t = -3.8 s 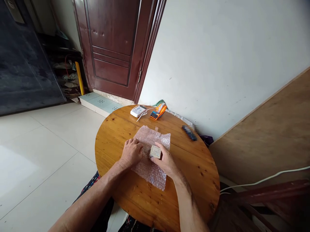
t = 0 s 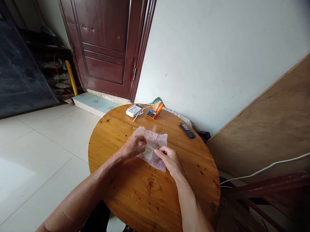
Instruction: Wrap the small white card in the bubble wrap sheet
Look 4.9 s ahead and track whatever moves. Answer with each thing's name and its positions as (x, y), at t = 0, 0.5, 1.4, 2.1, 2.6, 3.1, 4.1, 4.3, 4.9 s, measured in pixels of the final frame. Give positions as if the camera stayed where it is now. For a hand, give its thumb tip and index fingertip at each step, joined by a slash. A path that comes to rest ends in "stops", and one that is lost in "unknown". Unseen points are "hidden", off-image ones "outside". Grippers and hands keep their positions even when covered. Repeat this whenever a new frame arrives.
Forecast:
pinkish bubble wrap sheet: (151, 148) (151, 147) (150, 143) (148, 143) (146, 144) (146, 143) (154, 143) (154, 144) (155, 149)
left hand: (142, 146)/(146, 145) (143, 146)/(147, 145) (145, 145)/(146, 145) (133, 142)/(133, 132) (131, 141)/(135, 135) (131, 141)/(125, 137) (144, 151)/(149, 151) (146, 151)/(146, 155) (147, 154)/(149, 153)
right hand: (154, 149)/(159, 156) (155, 148)/(159, 154) (147, 153)/(146, 150) (144, 153)/(142, 145) (144, 154)/(142, 146) (144, 154)/(142, 147) (150, 154)/(149, 147) (156, 154)/(152, 147) (162, 148)/(163, 152)

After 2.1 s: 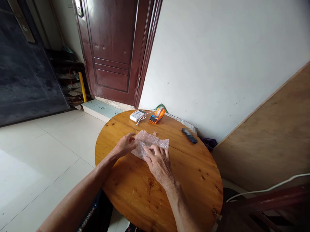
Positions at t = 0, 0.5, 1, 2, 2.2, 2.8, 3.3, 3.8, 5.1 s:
pinkish bubble wrap sheet: (150, 146) (147, 146) (147, 146) (155, 146) (155, 147) (156, 151) (156, 150) (156, 151) (154, 146)
left hand: (135, 144)/(136, 135) (133, 144)/(138, 138) (133, 144)/(128, 140) (146, 153)/(150, 153) (147, 153)/(147, 157) (149, 156)/(150, 155) (149, 156)/(152, 154) (149, 156)/(153, 153) (152, 157)/(154, 147)
right hand: (145, 155)/(143, 147) (145, 155)/(144, 148) (145, 155)/(144, 149) (151, 156)/(150, 148) (157, 156)/(152, 149) (163, 150)/(164, 155) (158, 154)/(160, 159) (160, 157)/(162, 158) (153, 146)/(158, 140)

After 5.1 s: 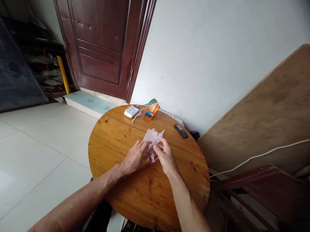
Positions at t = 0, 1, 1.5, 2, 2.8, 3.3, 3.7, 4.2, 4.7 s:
pinkish bubble wrap sheet: (153, 144) (151, 146) (151, 146) (152, 148) (155, 150) (153, 149) (151, 145) stops
left hand: (151, 155)/(152, 144) (144, 152)/(148, 145) (142, 152)/(147, 144) (148, 156)/(150, 152) (150, 156)/(150, 154) (152, 158)/(151, 157) (153, 159)/(152, 156) (146, 154)/(149, 147) (150, 153)/(148, 154)
right hand: (153, 145)/(155, 137) (155, 155)/(157, 141) (154, 159)/(154, 151) (157, 161)/(158, 155) (156, 155)/(156, 155) (156, 153)/(157, 148) (154, 151)/(154, 145) (151, 159)/(152, 143) (153, 162)/(152, 143)

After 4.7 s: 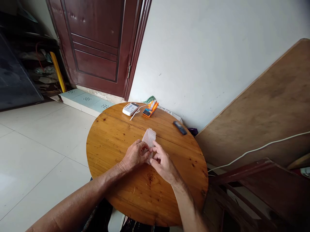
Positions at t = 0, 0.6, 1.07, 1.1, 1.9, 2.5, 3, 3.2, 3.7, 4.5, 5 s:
pinkish bubble wrap sheet: (149, 143) (149, 145) (150, 144) (150, 144) (149, 144) (149, 144) (149, 151) (150, 155) (147, 159) (148, 153) (148, 153)
left hand: (149, 151)/(148, 152) (145, 153)/(150, 150) (146, 152)/(149, 150) (146, 153)/(149, 150) (145, 153)/(149, 150) (145, 153)/(148, 150) (145, 152)/(142, 140) (145, 153)/(148, 144) (142, 158)/(147, 151) (146, 153)/(145, 140) (145, 155)/(148, 146)
right hand: (152, 160)/(151, 140) (156, 143)/(153, 138) (150, 138)/(151, 139) (150, 138)/(151, 139) (150, 140)/(151, 144) (151, 138)/(150, 139) (152, 150)/(150, 149) (153, 156)/(149, 153) (148, 161)/(146, 154) (152, 145)/(149, 146) (153, 146)/(153, 143)

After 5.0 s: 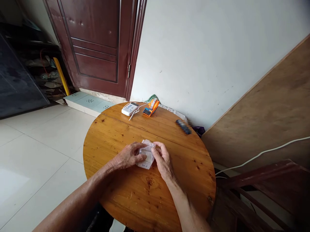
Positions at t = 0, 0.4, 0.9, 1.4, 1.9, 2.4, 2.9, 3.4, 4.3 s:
left hand: (143, 157)/(147, 147) (145, 155)/(147, 154) (146, 154)/(147, 152) (145, 154)/(148, 150) (146, 154)/(146, 150) (148, 152)/(144, 141) (148, 152)/(144, 139) (149, 151)/(145, 139) (146, 155)/(146, 147)
right hand: (152, 147)/(152, 144) (153, 147)/(154, 145) (150, 153)/(145, 150) (150, 151)/(148, 149) (151, 153)/(147, 151) (145, 157)/(149, 149) (153, 146)/(154, 139) (149, 142)/(150, 135) (150, 142)/(149, 135)

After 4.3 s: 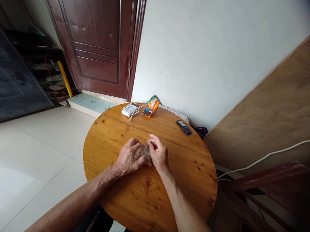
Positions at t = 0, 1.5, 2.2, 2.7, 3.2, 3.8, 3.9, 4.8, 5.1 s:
left hand: (145, 155)/(146, 147) (147, 155)/(145, 149) (148, 155)/(145, 149) (144, 155)/(146, 151) (141, 154)/(146, 152) (140, 150)/(142, 150) (141, 152)/(143, 152) (144, 156)/(145, 153) (142, 156)/(145, 151)
right hand: (150, 142)/(149, 135) (150, 148)/(147, 145) (150, 151)/(142, 150) (155, 147)/(151, 145) (152, 149)/(148, 149) (159, 144)/(156, 143) (158, 144)/(156, 143) (152, 147)/(150, 142) (152, 150)/(144, 145)

